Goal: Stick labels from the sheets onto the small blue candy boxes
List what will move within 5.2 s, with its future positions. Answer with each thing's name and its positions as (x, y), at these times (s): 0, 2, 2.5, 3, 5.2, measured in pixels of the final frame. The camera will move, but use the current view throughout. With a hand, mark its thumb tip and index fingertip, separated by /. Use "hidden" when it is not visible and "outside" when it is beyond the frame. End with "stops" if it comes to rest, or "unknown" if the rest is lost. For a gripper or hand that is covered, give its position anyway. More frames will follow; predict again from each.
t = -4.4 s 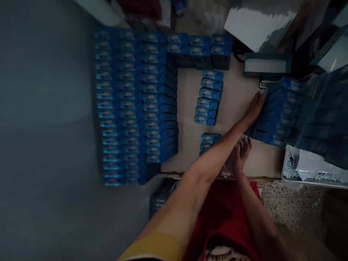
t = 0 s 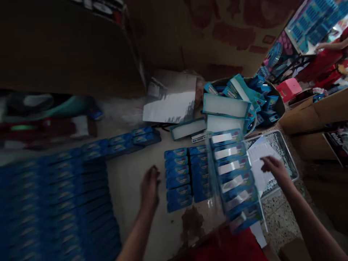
teal cardboard tray: hidden (135, 166) (112, 156) (124, 199) (124, 199)
teal cardboard tray: hidden (163, 241) (181, 250) (172, 240) (167, 250)
teal cardboard tray: hidden hidden (124, 185) (179, 229) (182, 235)
left hand: (154, 158)/(153, 158) outside/(151, 248) outside/(171, 248) outside/(160, 251) unknown
right hand: (260, 159)/(260, 163) (131, 183)/(142, 180) (114, 174)/(128, 171) outside/(161, 244) (120, 190)/(106, 164)

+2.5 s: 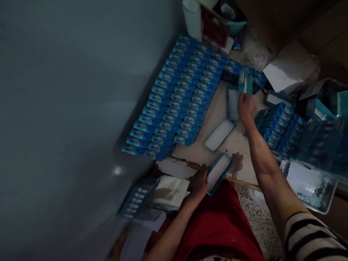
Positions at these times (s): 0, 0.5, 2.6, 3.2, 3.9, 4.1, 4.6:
teal cardboard tray: (246, 83) (227, 112) stops
teal cardboard tray: (220, 135) (220, 135) hidden (213, 144) (209, 146) (207, 150) (201, 152)
teal cardboard tray: (219, 173) (217, 161) stops
teal cardboard tray: (233, 104) (239, 158) (239, 162) stops
left hand: (207, 175)/(211, 166) (206, 168)/(206, 161) unknown
right hand: (243, 93)/(241, 98) (224, 159)/(225, 156) (229, 106)/(236, 85) (227, 104)/(231, 86) (186, 123)/(193, 104) (190, 127)/(189, 108) (186, 129)/(189, 107)

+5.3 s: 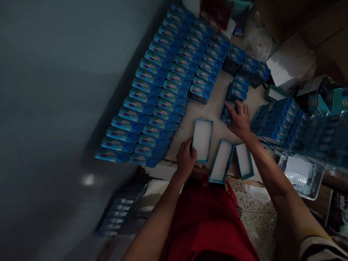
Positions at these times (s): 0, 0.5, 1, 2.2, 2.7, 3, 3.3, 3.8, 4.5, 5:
bunch of blue candy boxes: (201, 89) (201, 89) (199, 91) (205, 123) stops
bunch of blue candy boxes: hidden hidden (208, 67) (208, 67) (209, 65) (209, 74) (209, 88) (205, 149) (204, 143) (203, 147)
bunch of blue candy boxes: hidden hidden hidden hidden hidden hidden (138, 154) (138, 154) (138, 154) (150, 155)
left hand: (193, 149)/(192, 139) (195, 143)/(193, 135) (194, 149)/(189, 143) (196, 144)/(194, 135) (188, 170)/(187, 160) (186, 166)/(184, 160) (184, 174)/(183, 168) (202, 170)/(196, 157) (188, 158)/(188, 148) (147, 146)/(148, 140)
right hand: (226, 124)/(226, 104) (220, 119)/(228, 92) (189, 100)/(194, 75) (199, 120)/(205, 88) (200, 75)/(206, 47) unknown

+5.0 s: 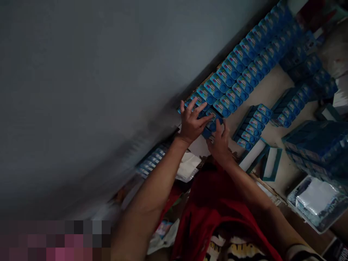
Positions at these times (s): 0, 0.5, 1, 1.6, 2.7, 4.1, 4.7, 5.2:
teal cardboard tray: (252, 156) (252, 156) (257, 162) (260, 159) (263, 162) hidden (259, 157) (259, 157)
bunch of blue candy boxes: (212, 125) (209, 122) (270, 160) (267, 151) stops
bunch of blue candy boxes: (194, 108) (194, 108) (194, 108) (194, 108) (197, 135) (285, 163) stops
bunch of blue candy boxes: hidden hidden (235, 108) (235, 108) (235, 108) (235, 108) (226, 101) (228, 104)
left hand: (213, 118)/(212, 113) (199, 134)/(197, 129) (242, 159)/(241, 156) (246, 159)/(246, 153) (173, 122)/(176, 111) unknown
right hand: (208, 136)/(216, 118) (204, 125)/(212, 108) (260, 171)/(279, 154) (259, 157)/(272, 141) (192, 143)/(200, 119) (281, 165)/(295, 153) (222, 106)/(248, 86) (221, 109)/(242, 96)

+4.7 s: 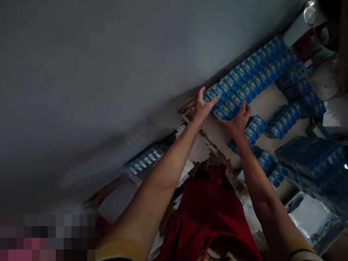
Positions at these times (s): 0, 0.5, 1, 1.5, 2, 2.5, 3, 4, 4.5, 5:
bunch of blue candy boxes: (225, 109) (226, 112) (221, 111) (248, 201) (265, 193) (268, 189) (269, 183) (267, 191) stops
bunch of blue candy boxes: (211, 96) (211, 96) (211, 96) (211, 96) (211, 96) (211, 96) (211, 96) (208, 97) (238, 189) (249, 181)
left hand: (216, 96)/(205, 88) (217, 112)/(211, 115) (207, 131)/(202, 131) (227, 197)/(224, 196) (266, 192)/(260, 187) (267, 190)/(263, 180) (263, 184)/(258, 179) (215, 87)/(209, 85) (227, 179)/(225, 182) (249, 186)/(246, 179)
right hand: (220, 114)/(245, 99) (219, 116)/(240, 107) (218, 104)/(232, 104) (239, 209)/(255, 191) (254, 197)/(259, 189) (260, 196)/(270, 187) (261, 191)/(271, 179) (203, 99)/(217, 91) (231, 198)/(245, 181) (244, 192)/(245, 180)

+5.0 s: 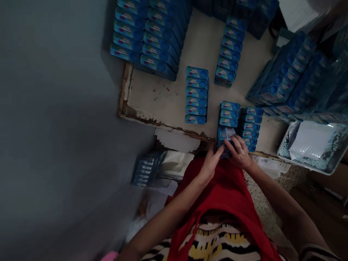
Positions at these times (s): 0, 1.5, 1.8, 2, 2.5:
teal cardboard tray: (197, 99) (190, 101) (184, 104) stops
bunch of blue candy boxes: (197, 82) (195, 83) (186, 88) stops
bunch of blue candy boxes: (196, 110) (183, 108) (175, 111) stops
left hand: (223, 145)/(223, 139) (196, 118)/(178, 112) (214, 134)/(202, 129) (255, 165)/(245, 156) (253, 150)/(247, 145)
right hand: (227, 152)/(224, 141) (260, 142)/(256, 141) (265, 129)/(254, 129) (266, 125)/(255, 125) (264, 115)/(254, 111)

